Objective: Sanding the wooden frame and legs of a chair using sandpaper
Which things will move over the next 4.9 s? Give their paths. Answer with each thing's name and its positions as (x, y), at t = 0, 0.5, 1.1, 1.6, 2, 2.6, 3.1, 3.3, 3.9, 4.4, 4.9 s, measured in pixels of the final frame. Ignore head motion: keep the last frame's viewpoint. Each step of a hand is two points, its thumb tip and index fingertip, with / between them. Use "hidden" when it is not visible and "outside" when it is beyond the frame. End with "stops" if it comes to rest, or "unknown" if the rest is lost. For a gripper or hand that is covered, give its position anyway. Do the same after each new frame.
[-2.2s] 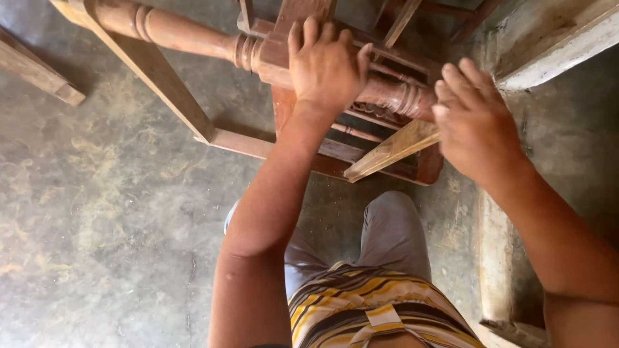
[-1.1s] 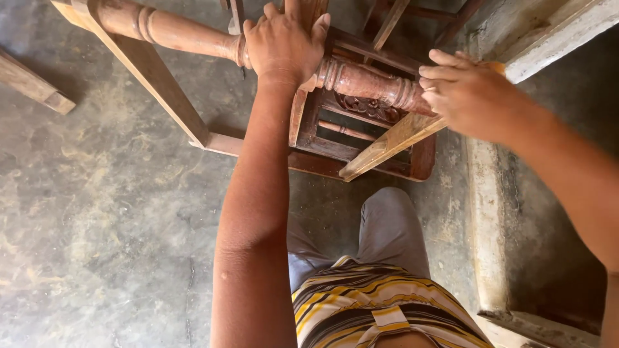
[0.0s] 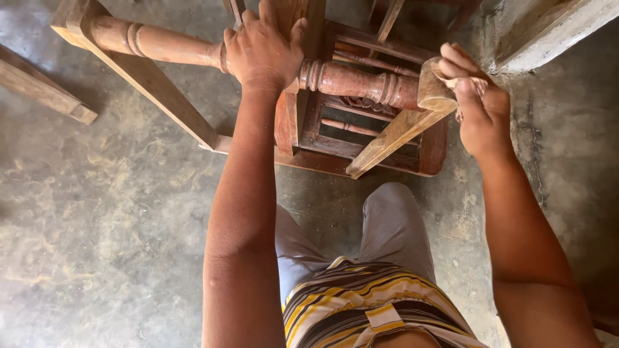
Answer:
piece of sandpaper: (458, 85) (455, 81) (420, 94) (430, 61) (428, 54) (429, 70) (430, 70) (444, 70) (449, 85) (444, 68) (447, 80)
left hand: (300, 20)/(263, 13) (299, 22)/(265, 15) (288, 24)/(264, 7) (272, 28)/(246, 13) (269, 14)/(244, 20) (283, 20)/(258, 2) (281, 21)/(260, 6) (280, 27)/(258, 12) (286, 38)/(259, 25) (276, 33)/(256, 24) (283, 32)/(263, 25)
right hand: (456, 83)/(437, 70) (440, 87)/(423, 79) (422, 94)/(414, 97) (410, 92)/(402, 93) (436, 103)/(406, 92) (438, 79)/(424, 85) (413, 88)/(424, 93) (447, 75)/(425, 76) (438, 88)/(422, 85) (432, 109)/(418, 104) (456, 116)/(440, 92)

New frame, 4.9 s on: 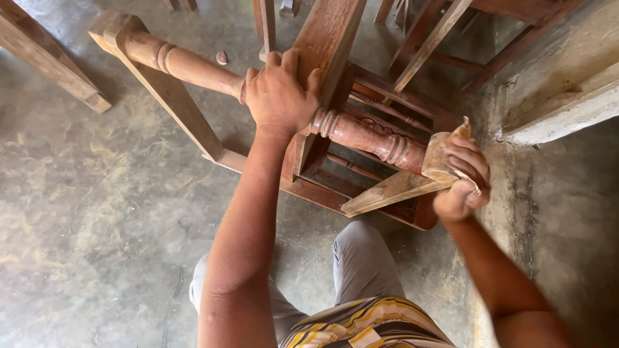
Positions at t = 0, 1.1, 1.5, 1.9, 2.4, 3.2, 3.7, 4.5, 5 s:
piece of sandpaper: (461, 150) (487, 169) (507, 167) (483, 148) (496, 151) hidden hidden hidden hidden
left hand: (313, 73)/(295, 63) (336, 81)/(312, 81) (351, 108)/(313, 108) (351, 103)/(316, 103) (354, 103)/(320, 101) (364, 104)/(331, 102) (362, 103)/(332, 96) (366, 99)/(336, 98) (368, 97)/(339, 94)
right hand: (465, 186)/(452, 159) (486, 185)/(482, 163) (473, 183)/(474, 169) (473, 170)/(486, 138) (498, 156)/(501, 161) (484, 160)/(495, 154) (501, 157)/(504, 166) (503, 165)/(496, 152) (503, 160)/(501, 168)

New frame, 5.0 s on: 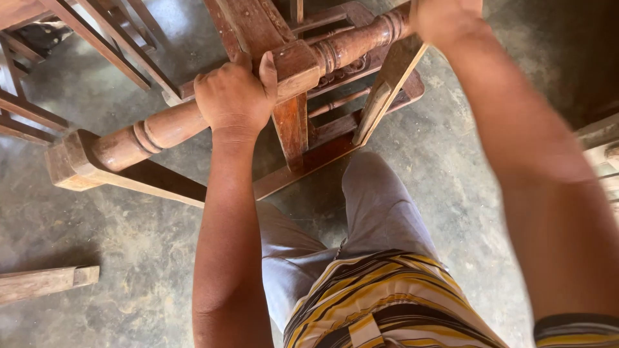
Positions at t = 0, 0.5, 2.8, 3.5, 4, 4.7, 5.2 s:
left hand: (266, 53)/(244, 75) (268, 57)/(244, 78) (275, 57)/(252, 75) (265, 57)/(249, 76) (257, 53)/(243, 74) (247, 63)/(235, 86) (255, 62)/(239, 85)
right hand: (419, 2)/(424, 9) (443, 10)/(443, 10) unknown

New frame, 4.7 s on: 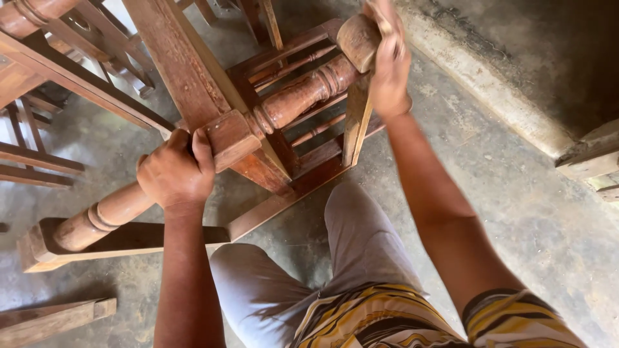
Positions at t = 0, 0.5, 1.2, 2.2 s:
piece of sandpaper: (380, 21) (373, 33) (363, 47) (343, 115)
right hand: (389, 40)/(380, 26) (379, 89)/(401, 59) (365, 29)/(371, 26) (372, 94)/(355, 88)

